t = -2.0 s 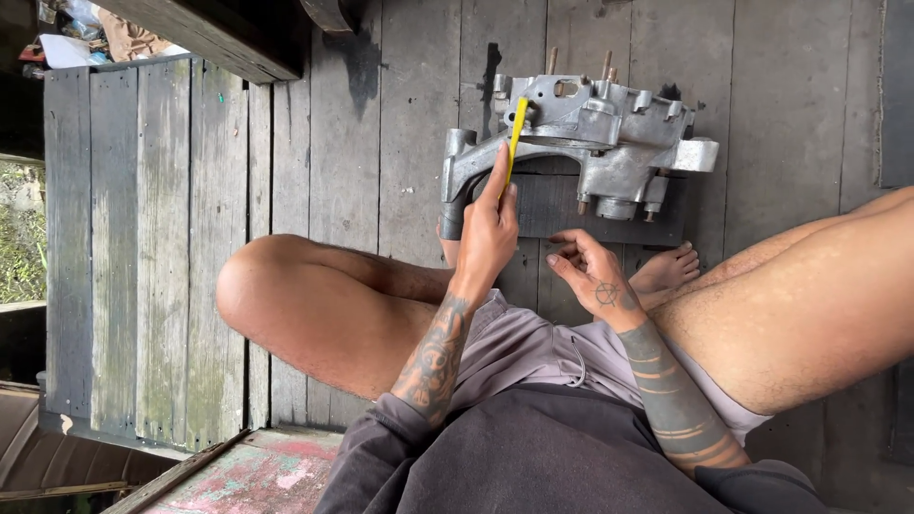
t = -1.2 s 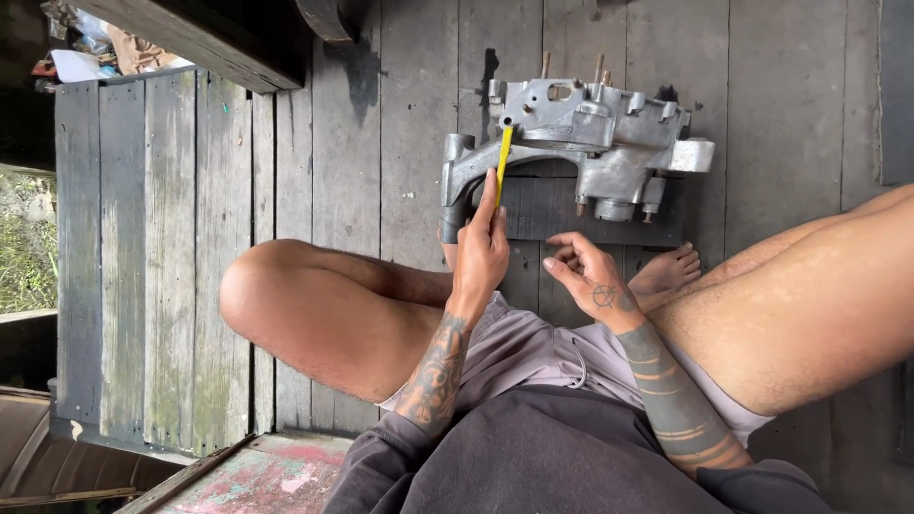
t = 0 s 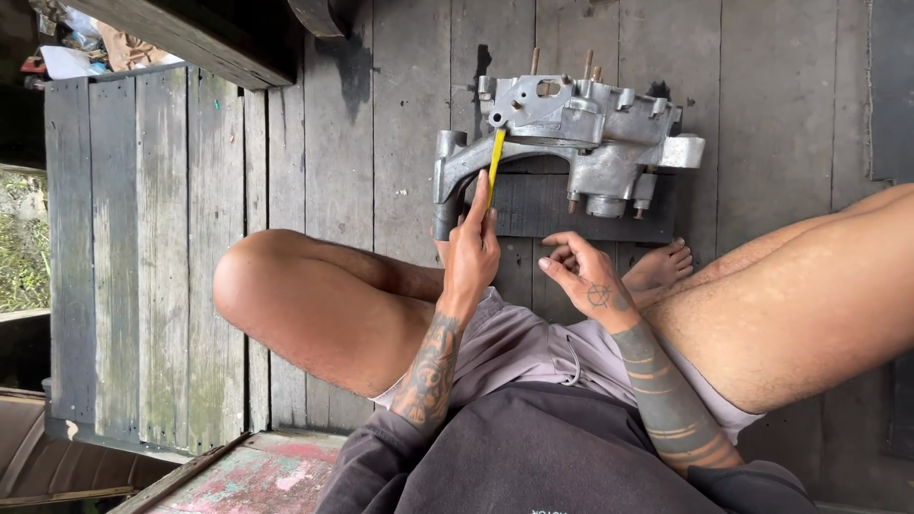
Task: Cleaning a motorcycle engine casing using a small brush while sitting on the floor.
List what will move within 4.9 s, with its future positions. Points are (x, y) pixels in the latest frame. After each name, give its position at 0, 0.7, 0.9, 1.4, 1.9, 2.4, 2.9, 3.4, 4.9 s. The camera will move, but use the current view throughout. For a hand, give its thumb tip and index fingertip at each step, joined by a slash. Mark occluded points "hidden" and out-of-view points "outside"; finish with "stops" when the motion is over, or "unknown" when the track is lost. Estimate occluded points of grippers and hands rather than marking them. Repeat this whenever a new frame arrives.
small yellow brush: (494, 164) (494, 146) (490, 152) (489, 146) (487, 151) (495, 151) (485, 163) (492, 157) (493, 163)

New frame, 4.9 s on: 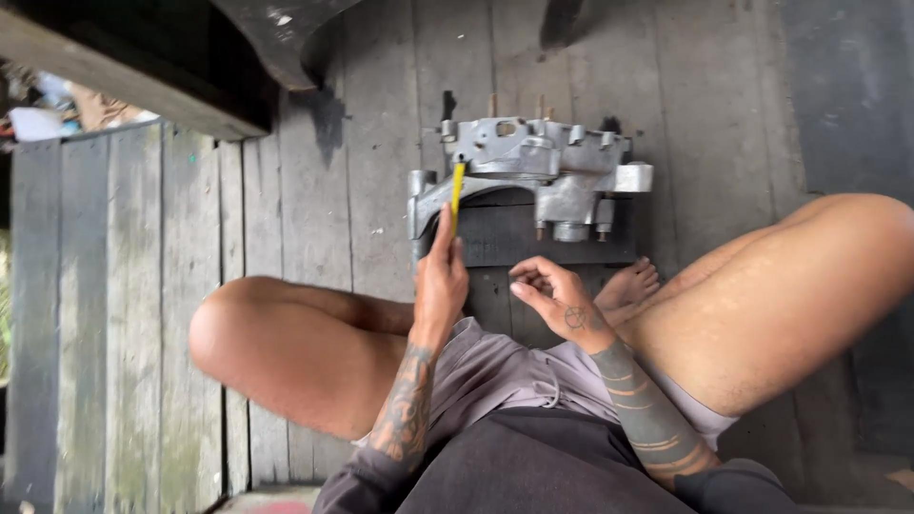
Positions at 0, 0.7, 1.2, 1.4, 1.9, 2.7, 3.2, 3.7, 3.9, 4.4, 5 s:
small yellow brush: (456, 196) (453, 181) (454, 190) (443, 196) (462, 198) (455, 196) (450, 186) (453, 181) (454, 205) (449, 214) (449, 202)
left hand: (460, 246)/(448, 203) (453, 233)/(443, 189) (452, 240)/(443, 197) (444, 242)/(433, 201) (461, 251)/(450, 208) (455, 250)/(444, 207) (452, 233)/(441, 192) (452, 229)/(443, 187) (457, 251)/(448, 211) (452, 256)/(442, 218) (450, 249)/(442, 212)
right hand: (514, 289)/(512, 273) outside outside outside outside (461, 444)/(463, 440) (571, 241)/(571, 234) (596, 224)/(599, 217) (594, 224)/(595, 216) (592, 228)/(592, 221) (586, 229)/(586, 224)

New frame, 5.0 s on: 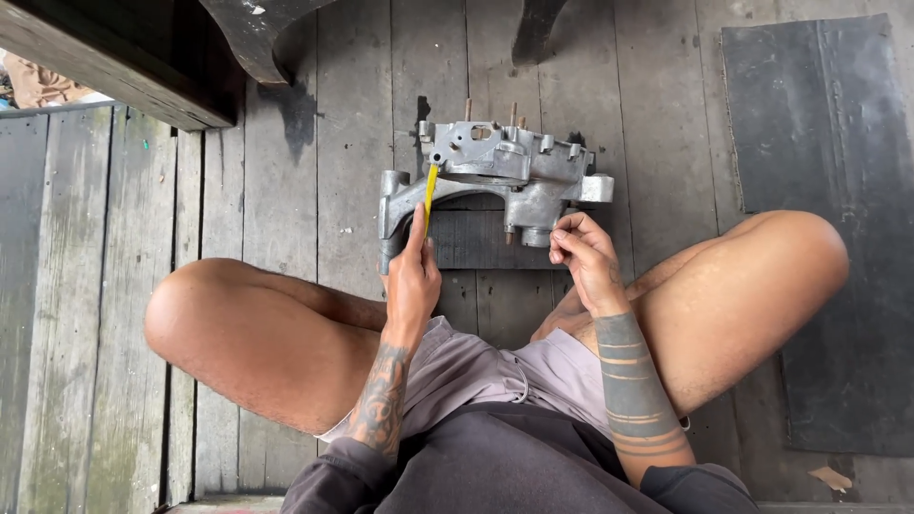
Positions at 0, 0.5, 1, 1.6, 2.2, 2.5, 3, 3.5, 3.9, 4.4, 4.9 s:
small yellow brush: (428, 197) (435, 176) (443, 178) (444, 171) (441, 181) (443, 166) (450, 168) (449, 165) (451, 167) (454, 160) (450, 154)
left hand: (427, 244)/(420, 207) (434, 222)/(426, 180) (438, 227)/(430, 185) (441, 219)/(434, 178) (438, 230)/(433, 187) (442, 215)/(432, 175) (449, 216)/(440, 174) (450, 214)/(441, 171) (452, 215)/(445, 173) (454, 209)/(444, 171) (454, 204)/(445, 164)
right hand: (557, 231)/(558, 227) (551, 231)/(550, 227) (543, 238)/(543, 234) (540, 237)/(540, 234) (542, 233)/(541, 230) (540, 239)/(539, 235) stops

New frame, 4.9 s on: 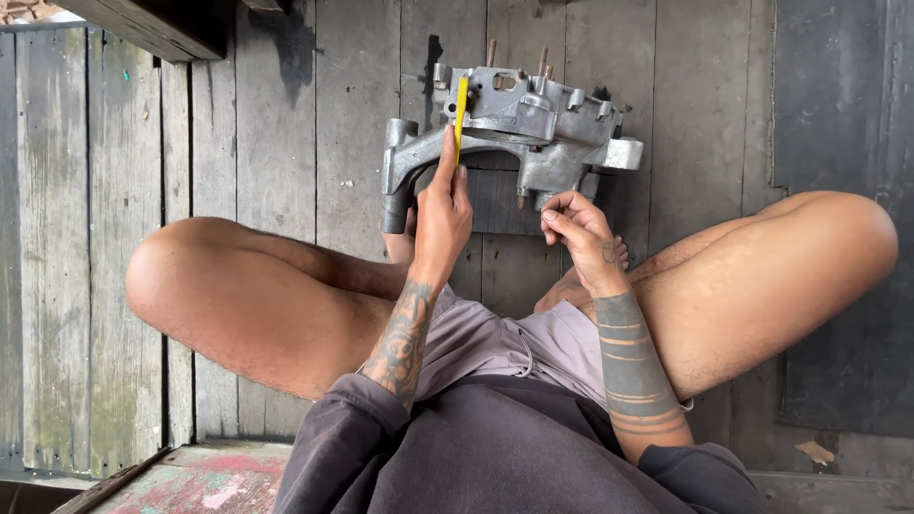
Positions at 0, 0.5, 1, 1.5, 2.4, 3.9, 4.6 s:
small yellow brush: (458, 116) (455, 121) (460, 132) (462, 141) (461, 149) (609, 145) (685, 143)
left hand: (459, 173)/(452, 126) (454, 179)/(447, 133) (460, 186)/(451, 140) (461, 193)/(451, 151) (463, 206)/(454, 160) (446, 307)/(436, 312) (451, 250)/(448, 231)
right hand: (546, 213)/(543, 209) (542, 212)/(540, 208) (539, 214)/(537, 210) (539, 216)/(537, 213) (531, 214)/(529, 210) (581, 148)/(587, 144) (655, 136)/(662, 137)

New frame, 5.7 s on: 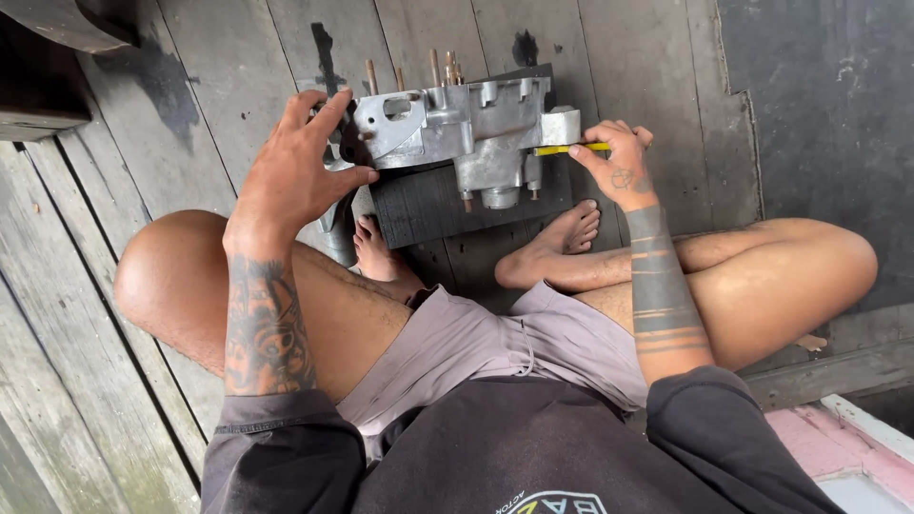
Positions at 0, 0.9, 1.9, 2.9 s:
left hand: (365, 181)/(345, 95) (364, 188)/(341, 104) (367, 189)/(341, 113) (369, 189)/(336, 114)

